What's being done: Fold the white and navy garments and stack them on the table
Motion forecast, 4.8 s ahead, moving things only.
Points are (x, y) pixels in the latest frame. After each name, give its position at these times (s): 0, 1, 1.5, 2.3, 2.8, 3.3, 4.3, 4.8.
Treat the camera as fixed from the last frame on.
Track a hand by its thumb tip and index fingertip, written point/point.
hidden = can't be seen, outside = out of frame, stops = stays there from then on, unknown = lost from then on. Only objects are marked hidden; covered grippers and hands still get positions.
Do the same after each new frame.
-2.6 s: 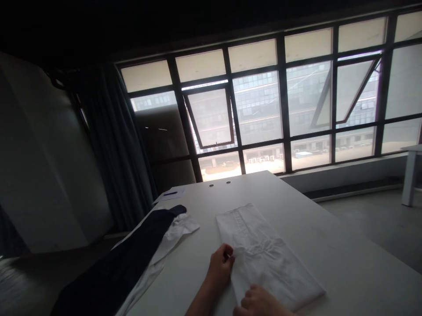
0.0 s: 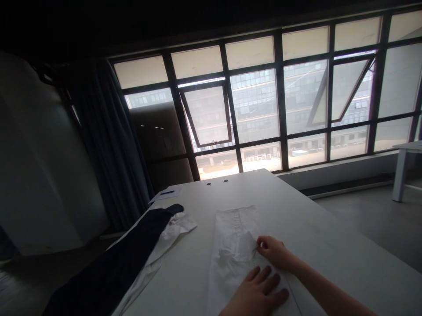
left hand: (280, 313)/(288, 294) outside/(288, 289) outside/(274, 275) outside/(274, 272) (277, 308)/(276, 275) (250, 270)/(243, 247) (237, 262)/(226, 243) (271, 311)/(266, 270)
right hand: (259, 247)/(259, 249) (261, 250)/(258, 250) (258, 246)/(257, 248) (262, 248)/(259, 252) (256, 244)/(255, 244) (255, 257)/(247, 252) (253, 260)/(250, 242) (258, 252)/(256, 237)

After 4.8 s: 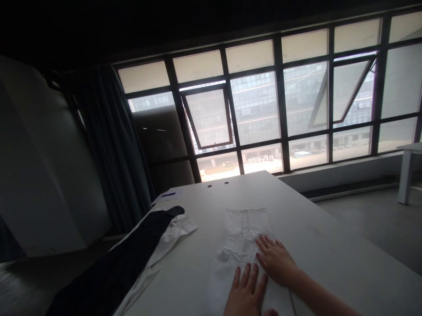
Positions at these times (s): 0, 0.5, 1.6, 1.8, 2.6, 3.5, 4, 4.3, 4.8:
white folded shirt: (247, 255) (254, 252) (284, 242) (283, 242) (283, 242) (279, 242) stops
left hand: (270, 315)/(265, 274) (223, 257)/(216, 243) (228, 259)/(232, 258) (226, 261)/(231, 256) (221, 261)/(227, 257) (218, 258)/(224, 260) (214, 260)/(220, 262) (215, 262)/(225, 255) (217, 266)/(225, 263)
right hand: (258, 255)/(255, 240) (265, 246)/(268, 250) (260, 267)/(253, 263) (264, 263)/(255, 260) (264, 260)/(256, 263) (254, 264)/(253, 268) (254, 269)/(250, 266) (254, 262)/(250, 264) (262, 269)/(257, 270)

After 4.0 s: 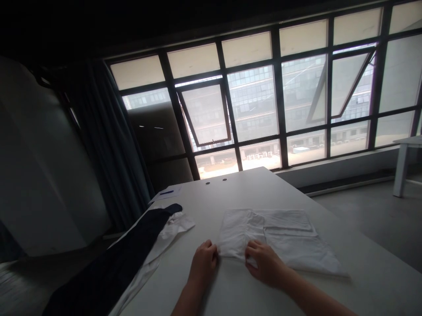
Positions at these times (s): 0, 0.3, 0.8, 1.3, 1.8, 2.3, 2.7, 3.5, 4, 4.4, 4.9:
white folded shirt: (273, 238) (273, 238) (274, 237) (273, 237) (264, 240) (238, 267) (239, 268) (230, 263) (209, 255) stops
left hand: (211, 256)/(216, 258) (211, 258)/(222, 251) (213, 262)/(221, 259) (238, 264)/(243, 247) (235, 258)/(237, 251) (228, 258)/(217, 245) (231, 264)/(223, 242) (233, 274)/(228, 260) (240, 269)/(240, 261) (239, 264)/(241, 268) (239, 267)/(242, 272)
right hand: (250, 264)/(246, 261) (250, 257)/(246, 259) (257, 263)/(253, 265) (251, 259)/(251, 264) (269, 244)/(270, 239) (257, 315)/outside (248, 270)/(241, 248) (249, 274)/(252, 268) (271, 254)/(261, 246) (271, 251)/(266, 245) (275, 242)/(270, 242)

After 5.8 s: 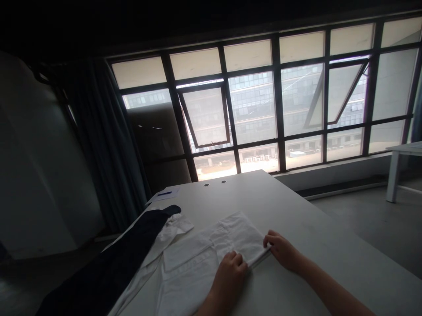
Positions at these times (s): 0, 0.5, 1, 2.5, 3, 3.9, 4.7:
white folded shirt: (208, 261) (209, 261) (207, 264) (240, 266) (239, 267) (237, 265) (249, 255)
left hand: (245, 269)/(245, 275) (247, 275)/(251, 272) (245, 282)/(248, 264) unknown
right hand: (275, 251)/(266, 249) (261, 251)/(255, 246) (253, 273)/(249, 257) (266, 253)/(254, 240) (251, 264)/(242, 244) (251, 241)/(254, 252) (257, 241)/(255, 234)

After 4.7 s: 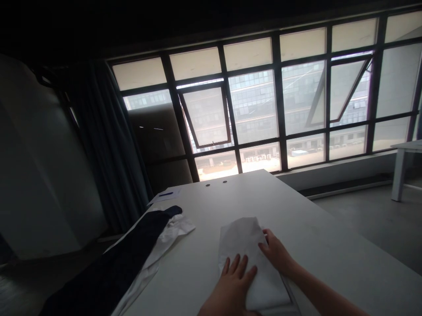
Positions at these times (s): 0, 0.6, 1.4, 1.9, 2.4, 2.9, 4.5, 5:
white folded shirt: (251, 256) (235, 242) (238, 244) (240, 238) (240, 239) (239, 241) (240, 238) (246, 246)
left hand: outside/(257, 268) (245, 282)/(245, 259) (220, 290)/(238, 259) (213, 265)/(221, 257) (212, 269)/(219, 260) (209, 275)/(214, 271) (238, 274)/(245, 274) (222, 262)/(227, 262)
right hand: (260, 242)/(257, 235) (259, 269)/(249, 263) (266, 262)/(261, 269) (271, 258)/(265, 260) (271, 267)/(263, 270) (273, 267)/(269, 273) (251, 270)/(242, 254) outside/(239, 274)

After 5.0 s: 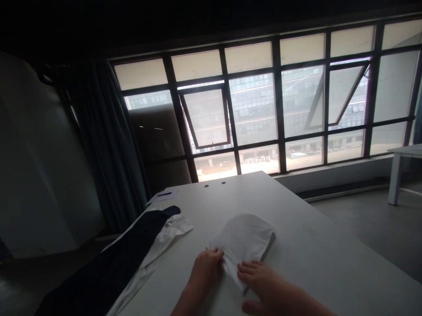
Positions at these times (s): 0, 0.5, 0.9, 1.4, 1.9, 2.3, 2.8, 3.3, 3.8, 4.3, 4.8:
white folded shirt: (242, 246) (241, 245) (226, 250) (224, 246) (223, 249) (223, 253) (228, 257) (229, 258) (226, 258) (226, 253) (227, 257)
left hand: (219, 261)/(224, 262) (234, 274)/(224, 254) (197, 248)/(203, 235) (241, 272)/(247, 262) (241, 275)/(244, 276) (233, 292)/(235, 295) (237, 308)/(233, 309) (236, 313)/(231, 313) (237, 309)/(232, 311) (241, 308)/(241, 269) (236, 308)/(239, 279)
right hand: (247, 315)/(235, 274) (243, 270)/(239, 273) (271, 230)/(266, 225) (258, 244)/(256, 234) (255, 250)/(254, 240) (260, 251)/(253, 251) (268, 256)/(258, 253) (268, 257)/(261, 257) (255, 265)/(245, 253) (244, 276)/(234, 258) (242, 277)/(244, 264)

